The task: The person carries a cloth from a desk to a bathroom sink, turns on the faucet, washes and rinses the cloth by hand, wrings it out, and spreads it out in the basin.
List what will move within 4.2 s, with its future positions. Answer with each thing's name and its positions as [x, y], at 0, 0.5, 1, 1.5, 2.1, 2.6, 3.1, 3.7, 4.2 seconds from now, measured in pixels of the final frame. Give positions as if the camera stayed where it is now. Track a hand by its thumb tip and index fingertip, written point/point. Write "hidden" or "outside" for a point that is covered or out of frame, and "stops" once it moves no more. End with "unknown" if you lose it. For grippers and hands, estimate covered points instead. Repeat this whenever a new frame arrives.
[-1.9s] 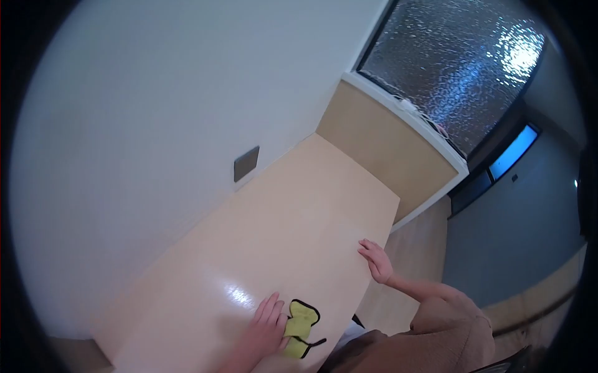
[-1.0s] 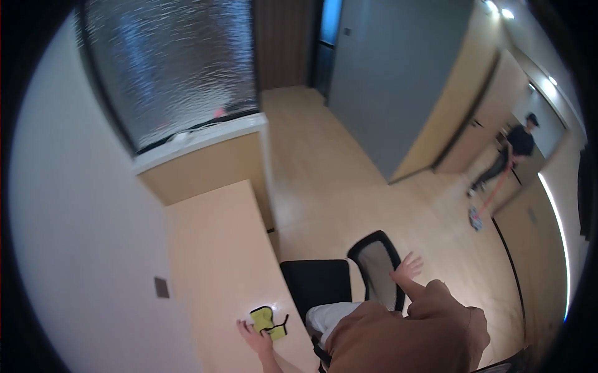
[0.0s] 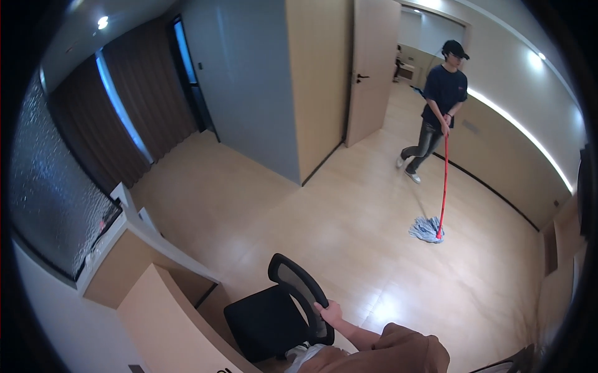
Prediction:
yellow and dark gray cloth: [217, 358] [216, 338] [217, 317] [201, 282] [199, 260] [171, 229] [142, 214] [126, 218] [131, 223]
black mesh-back chair: [282, 311] [281, 284] [265, 245] [236, 212] [201, 187] [179, 189] [181, 190] [177, 191] [165, 208]
left hand: [232, 369]/outside [242, 354]/[231, 351] [212, 319]/[206, 314] [197, 284]/[194, 284] [198, 262]/[194, 267] [172, 231]/[169, 235] [140, 217]/[138, 218] [124, 221]/[124, 222] [129, 227]/[128, 230]
right hand: [316, 305]/[321, 309] [312, 300]/[327, 285] [300, 244]/[309, 232] [262, 196]/[269, 186] [215, 159]/[219, 151] [190, 161]/[192, 155] [181, 155]/[184, 148] [176, 156]/[182, 154] [166, 158]/[168, 155]

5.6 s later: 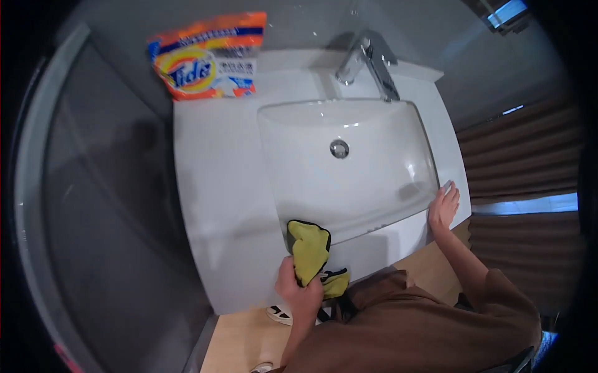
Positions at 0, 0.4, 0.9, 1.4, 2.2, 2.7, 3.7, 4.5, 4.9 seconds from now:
yellow and dark gray cloth: [313, 258] [304, 257] [338, 242] [351, 138] [339, 131] [344, 141] [339, 140] stops
left hand: [311, 269]/[303, 261] [292, 269]/[291, 261] [333, 229]/[328, 207] [355, 117]/[348, 110] [335, 119]/[320, 102] [345, 121]/[335, 111] [331, 119]/[319, 104] [307, 119]/[303, 117] [317, 115]/[306, 113]
right hand: [443, 190]/[454, 185] [444, 188]/[457, 178] [443, 180]/[436, 162] [397, 38]/[377, 33] [377, 104]/[365, 105] [362, 115]/[355, 118] [355, 115]/[352, 116] [372, 114]/[377, 108] [361, 128]/[361, 118]

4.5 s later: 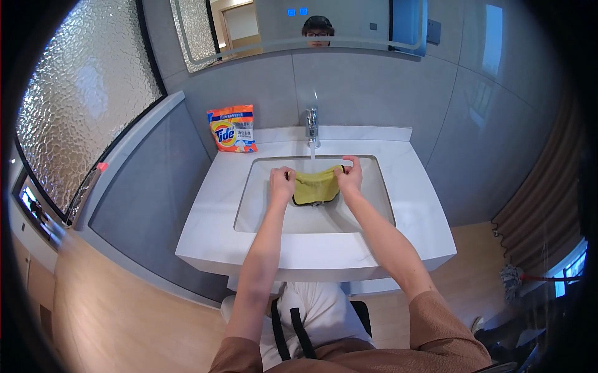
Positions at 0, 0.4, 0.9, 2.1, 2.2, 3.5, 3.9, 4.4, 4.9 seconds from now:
yellow and dark gray cloth: [316, 186] [310, 185] [316, 188] [316, 188] [315, 187] [325, 192] [330, 189] [323, 186] [322, 187]
left hand: [290, 171]/[289, 170] [289, 163]/[287, 165] [293, 166]/[291, 174] [299, 168]/[298, 174] [300, 168]/[299, 174] [324, 180]/[319, 171] [322, 178]/[318, 176] [317, 175]/[314, 170] [315, 175]/[312, 171]
right hand: [338, 169]/[343, 164] [332, 181]/[333, 174] [328, 171]/[336, 171] [329, 174]/[326, 174] [329, 173]/[325, 173] [323, 177]/[334, 176] [328, 179]/[341, 178] [327, 179]/[328, 176] [324, 178]/[327, 172]

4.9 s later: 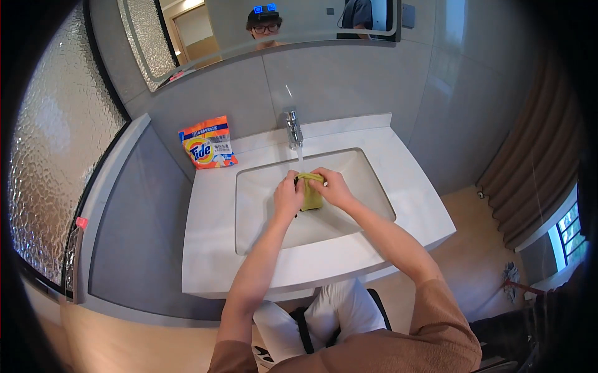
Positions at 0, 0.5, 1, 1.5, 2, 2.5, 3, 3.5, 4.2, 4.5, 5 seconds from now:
left hand: [302, 180]/[298, 176] [304, 184]/[299, 182] [304, 182]/[299, 180] [303, 183]/[298, 180] [301, 185]/[297, 181] [300, 185]/[296, 181] [299, 184]/[296, 181] [298, 170]/[297, 173] [293, 169]/[293, 179] [304, 171]/[302, 180] [294, 181]/[291, 177]
right hand: [312, 181]/[314, 175] [315, 184]/[315, 178] [314, 182]/[315, 176] [313, 180]/[313, 174] [311, 184]/[311, 177] [310, 187]/[309, 178] [311, 183]/[311, 178] [305, 178]/[305, 177] [297, 177]/[303, 187] [311, 166]/[313, 173] [302, 182]/[309, 184]

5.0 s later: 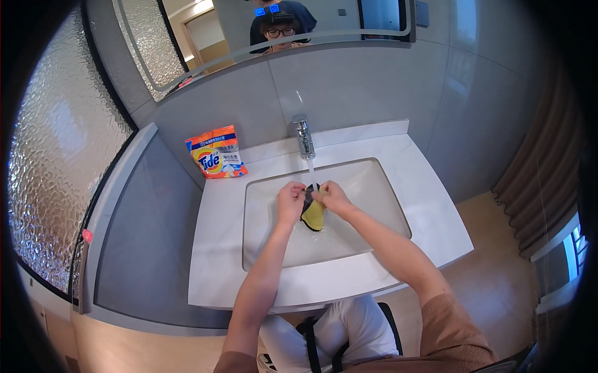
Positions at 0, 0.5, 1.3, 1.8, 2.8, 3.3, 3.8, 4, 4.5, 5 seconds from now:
left hand: [304, 193]/[300, 188] [308, 187]/[303, 186] [298, 182]/[299, 189] [301, 192]/[295, 188] [305, 190]/[294, 192] [305, 194]/[299, 193] [308, 203]/[308, 198] [309, 206]/[311, 201] [302, 188]/[297, 192] [310, 193]/[305, 192]
right hand: [312, 193]/[320, 195] [322, 180]/[320, 178] [319, 185]/[324, 186] [318, 192]/[318, 190] [318, 201]/[324, 190] [322, 199]/[322, 187] [319, 207]/[320, 199] [316, 206]/[320, 203] [320, 190]/[317, 185] [320, 189]/[320, 189]

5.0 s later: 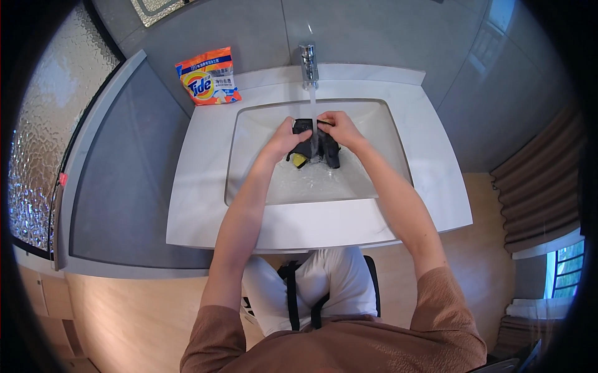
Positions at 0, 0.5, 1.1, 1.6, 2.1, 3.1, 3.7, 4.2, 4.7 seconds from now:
yellow and dark gray cloth: [313, 145] [311, 146] [298, 139] [302, 163] [315, 135] [312, 128] [325, 132] [328, 131] [309, 144]
left hand: [304, 126]/[298, 125] [300, 118]/[292, 126] [298, 117]/[298, 125] [304, 164]/[304, 144] [276, 126]/[278, 123] [300, 111]/[296, 114] [304, 137]/[296, 134] [313, 145]/[304, 149] [281, 137]/[273, 131]
right hand: [316, 123]/[316, 123] [313, 119]/[317, 119] [297, 78]/[296, 57] [315, 161]/[306, 143] [331, 119]/[334, 115] [329, 100]/[332, 107] [356, 87]/[358, 92] [375, 90]/[379, 95] [331, 126]/[336, 125]

